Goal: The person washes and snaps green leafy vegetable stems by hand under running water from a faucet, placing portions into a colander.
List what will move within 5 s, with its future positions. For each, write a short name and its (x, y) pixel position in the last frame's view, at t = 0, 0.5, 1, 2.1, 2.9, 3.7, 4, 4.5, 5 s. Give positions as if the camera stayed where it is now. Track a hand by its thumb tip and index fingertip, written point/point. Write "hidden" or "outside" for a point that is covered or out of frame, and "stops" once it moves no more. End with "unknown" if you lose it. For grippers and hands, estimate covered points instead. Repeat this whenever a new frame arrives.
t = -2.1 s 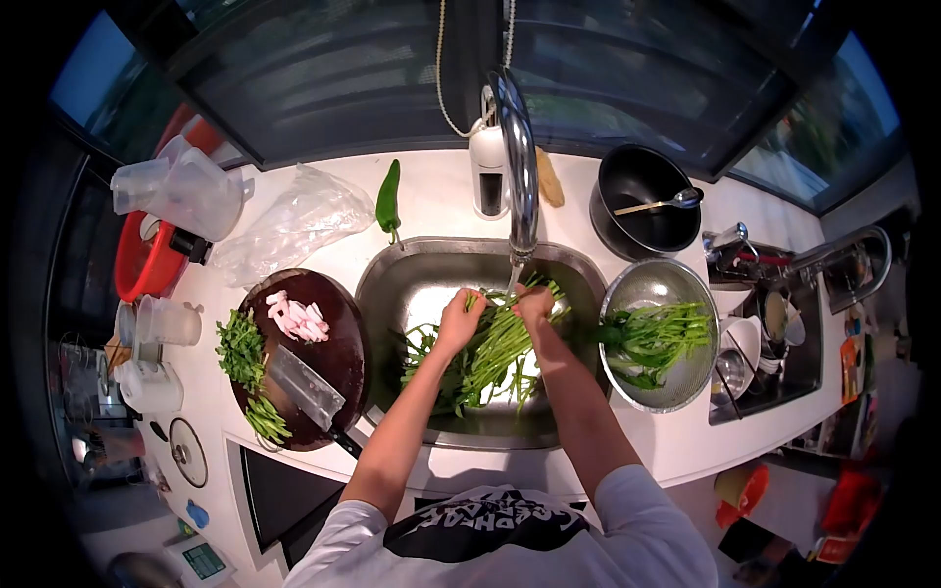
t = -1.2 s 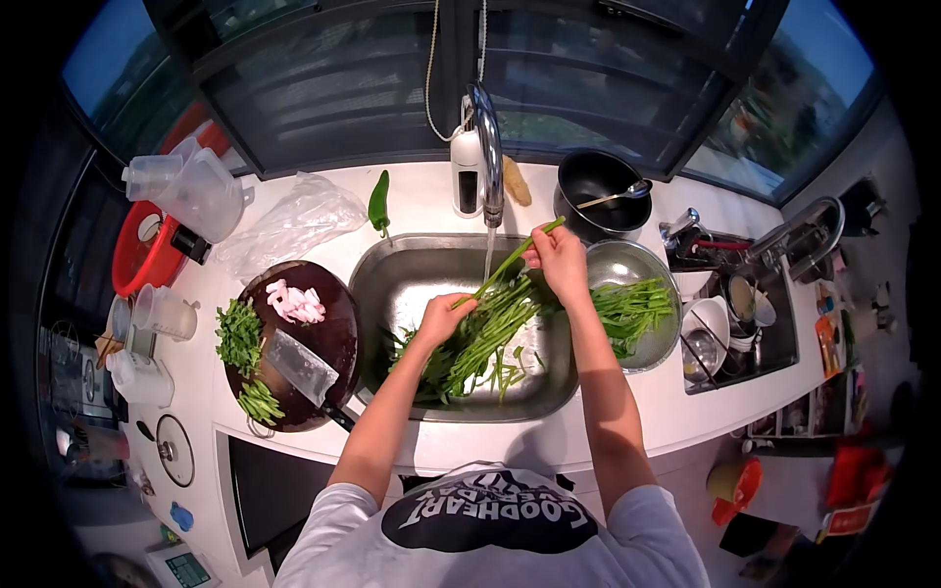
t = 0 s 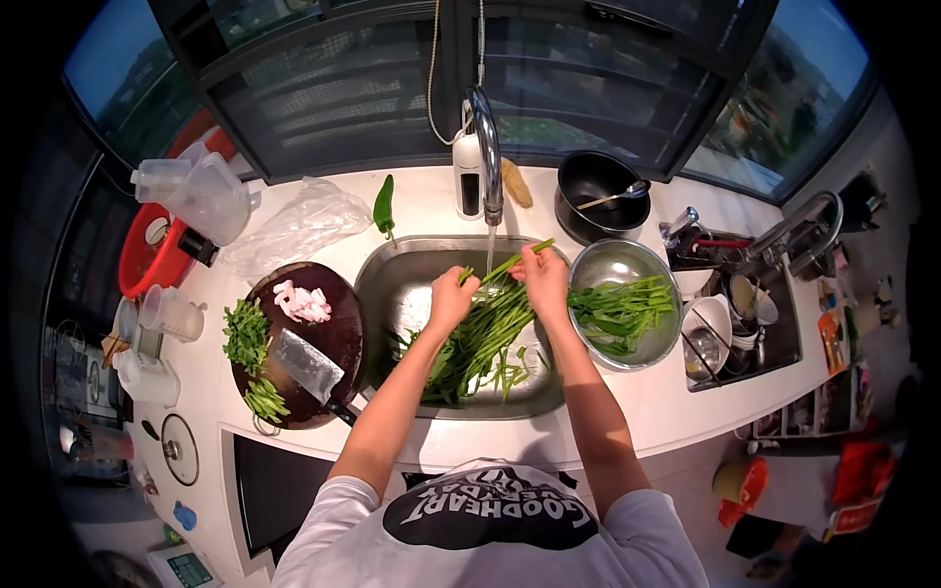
bunch of leafy green stems: (497, 270) (501, 271) (493, 269) (478, 303) (483, 284) (618, 283) (617, 296) (619, 287) hidden
bunch of leafy green stems: hidden hidden hidden hidden hidden hidden hidden (496, 296) (476, 252)
left hand: (468, 276)/(464, 283) (498, 277)/(494, 271) (477, 274)/(470, 279) (482, 256)/(488, 265) (478, 240)/(489, 237) (485, 301)/(489, 298) (474, 325)/(474, 314) (475, 321)/(470, 315) (474, 270)/(477, 264)
right hand: (524, 247)/(521, 252) (518, 249)/(515, 257) (525, 245)/(522, 251) (509, 264)/(514, 263) (478, 251)/(474, 238) (681, 246)/(675, 246) (659, 284)/(659, 282) (524, 273)/(527, 265) (477, 236)/(485, 247)

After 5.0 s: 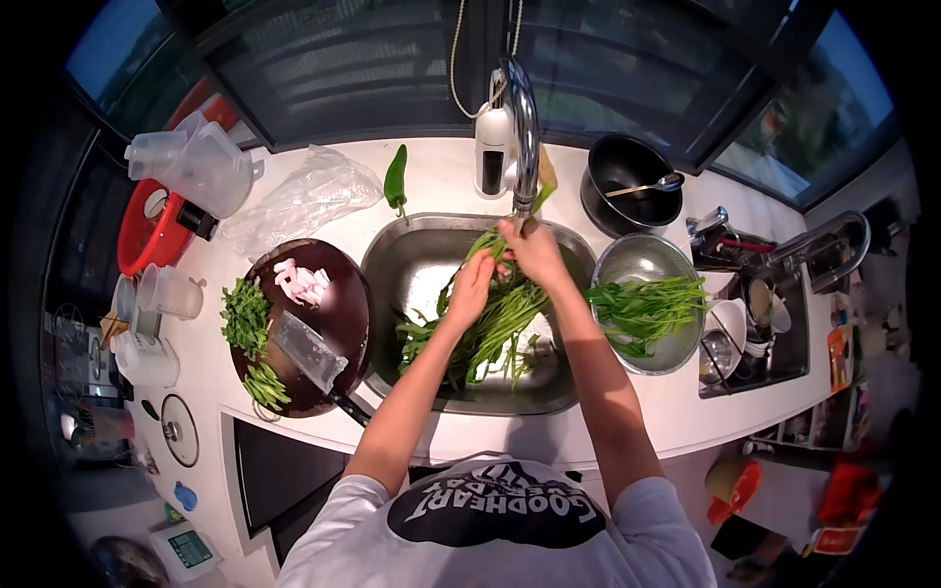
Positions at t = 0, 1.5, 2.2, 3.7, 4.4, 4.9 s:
bunch of leafy green stems: (497, 240) (575, 217) (589, 230) (576, 230) (565, 238) (549, 237)
left hand: (493, 259)/(497, 252) (508, 255)/(505, 246) (525, 271)/(526, 270) (518, 259)/(513, 251) (485, 256)/(482, 250) (521, 265)/(515, 257)
right hand: (500, 223)/(507, 235) (645, 189)/(632, 189) (662, 203)/(650, 203) (624, 203)/(621, 204) (625, 212)/(619, 215) (583, 206)/(583, 213)

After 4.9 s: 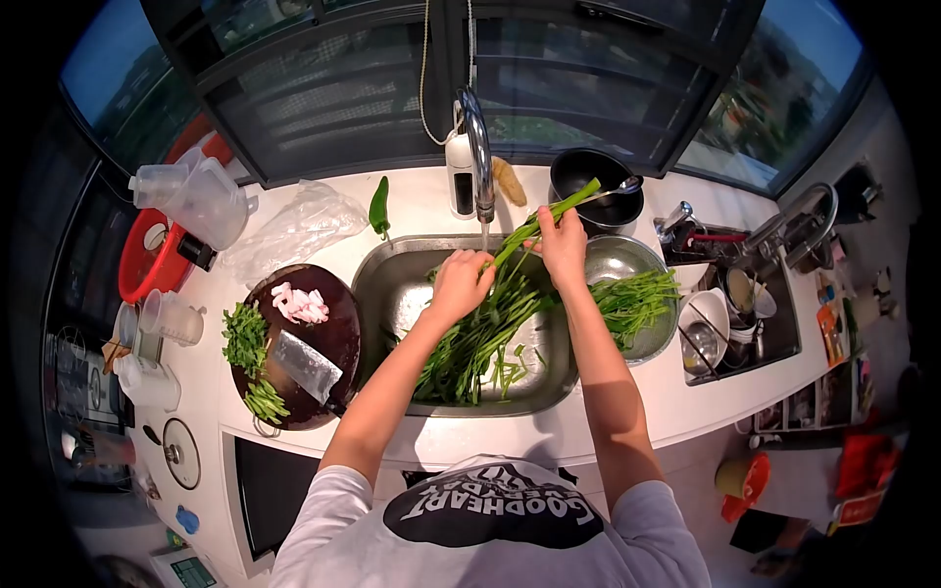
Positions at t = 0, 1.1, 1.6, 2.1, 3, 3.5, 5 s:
bunch of leafy green stems: (515, 241) (507, 246) (503, 254) (494, 259) (485, 264) (488, 264) (480, 286)
left hand: (492, 270)/(487, 263) (494, 265)/(487, 262) (464, 253)/(458, 258) (492, 267)/(485, 259) (488, 269)/(476, 260) (491, 266)/(481, 269) (467, 238)/(470, 245)
right hand: (541, 209)/(544, 216) (530, 213)/(536, 230) (544, 219)/(538, 226) (500, 236)/(502, 236) (507, 237)/(504, 245) (496, 239)/(493, 256) (507, 312)/(514, 324)

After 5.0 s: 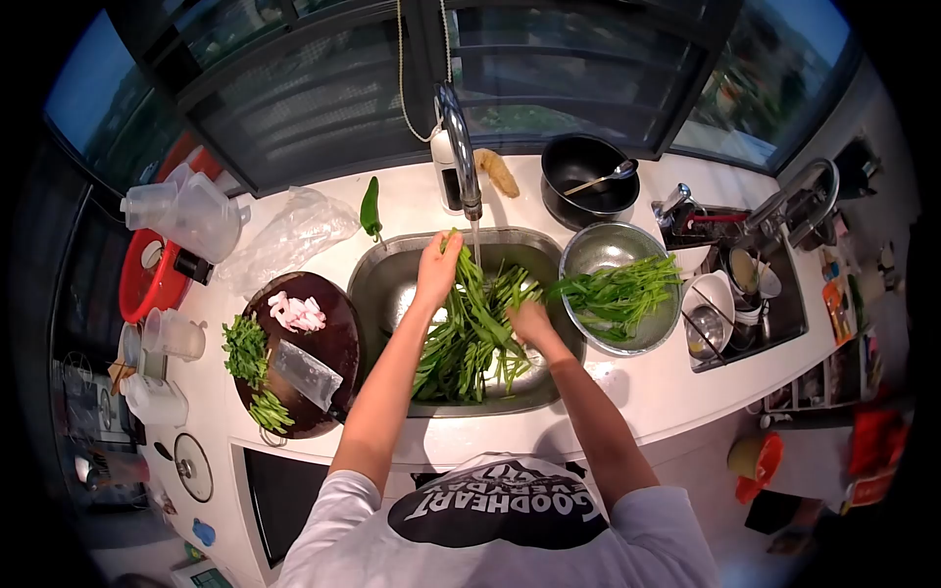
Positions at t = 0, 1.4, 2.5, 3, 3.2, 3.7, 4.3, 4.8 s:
bunch of leafy green stems: (470, 287) (477, 294) (606, 278) (596, 264) (596, 264) (596, 264) hidden hidden
bunch of leafy green stems: hidden hidden hidden hidden hidden (471, 285) (493, 254) (498, 247)
left hand: (458, 236)/(462, 242) (478, 238)/(478, 236) (473, 331)/(470, 324) (470, 324)/(467, 319) (455, 316)/(452, 311) (450, 333)/(441, 340) (491, 245)/(503, 253) (460, 322)/(457, 306)
right hand: (505, 307)/(514, 318) (462, 264)/(468, 230) (658, 249)/(659, 250) (567, 261)/(568, 248) (483, 299)/(488, 313) (469, 272)/(474, 269) (497, 234)/(496, 238) (530, 195)/(533, 203)

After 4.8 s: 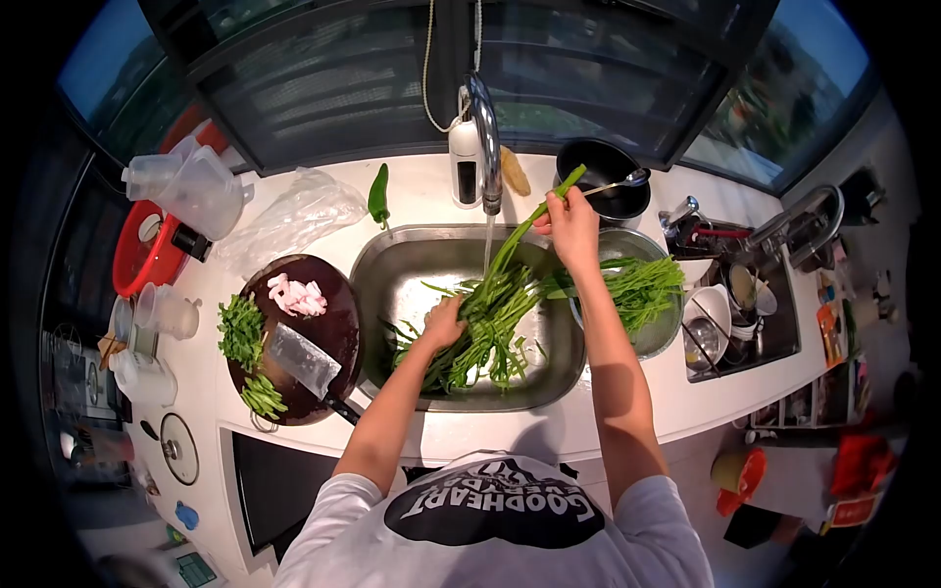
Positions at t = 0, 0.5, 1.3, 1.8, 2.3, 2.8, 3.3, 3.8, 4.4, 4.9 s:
bunch of leafy green stems: (512, 244) (514, 245) (511, 246) (511, 249) (508, 252) (506, 255) (496, 258) (482, 289) (469, 259) (444, 270)
left hand: (463, 317)/(460, 300) (491, 275)/(488, 269) (481, 266)/(478, 258) (472, 266)/(469, 271) (497, 267)/(489, 266) (456, 261)/(459, 266) (494, 261)/(489, 260) (467, 247)/(473, 254) (456, 209)/(458, 208) (457, 260)/(448, 258)
right hand: (548, 195)/(550, 204) (550, 208)/(550, 221) (552, 215)/(549, 225) (551, 225)/(544, 231) (531, 226)/(532, 240) (534, 226)/(528, 235) (506, 239)/(507, 246) (512, 245)/(503, 257) (468, 254)/(469, 268) (473, 263)/(466, 272)

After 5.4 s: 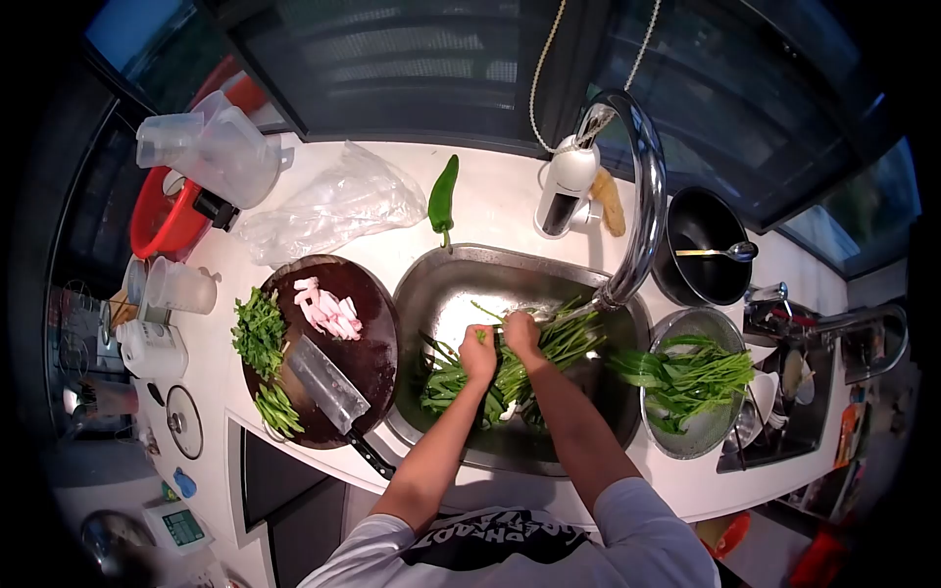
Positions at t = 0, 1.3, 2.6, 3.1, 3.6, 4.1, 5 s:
bunch of leafy green stems: (485, 344) (587, 333) (546, 361) (526, 335) (471, 336) (569, 324) (600, 335)
left hand: (491, 325)/(483, 329) (548, 339)/(542, 342) (566, 314)/(566, 316) (518, 261)/(523, 261) (486, 291)/(481, 291) (566, 332)/(566, 326) (572, 351)/(571, 339)
right hand: (503, 322)/(508, 319) (644, 311)/(631, 324) (569, 353)/(579, 354) (541, 332)/(539, 324) (554, 329)/(562, 331) (594, 300)/(596, 306) (669, 306)/(655, 304)

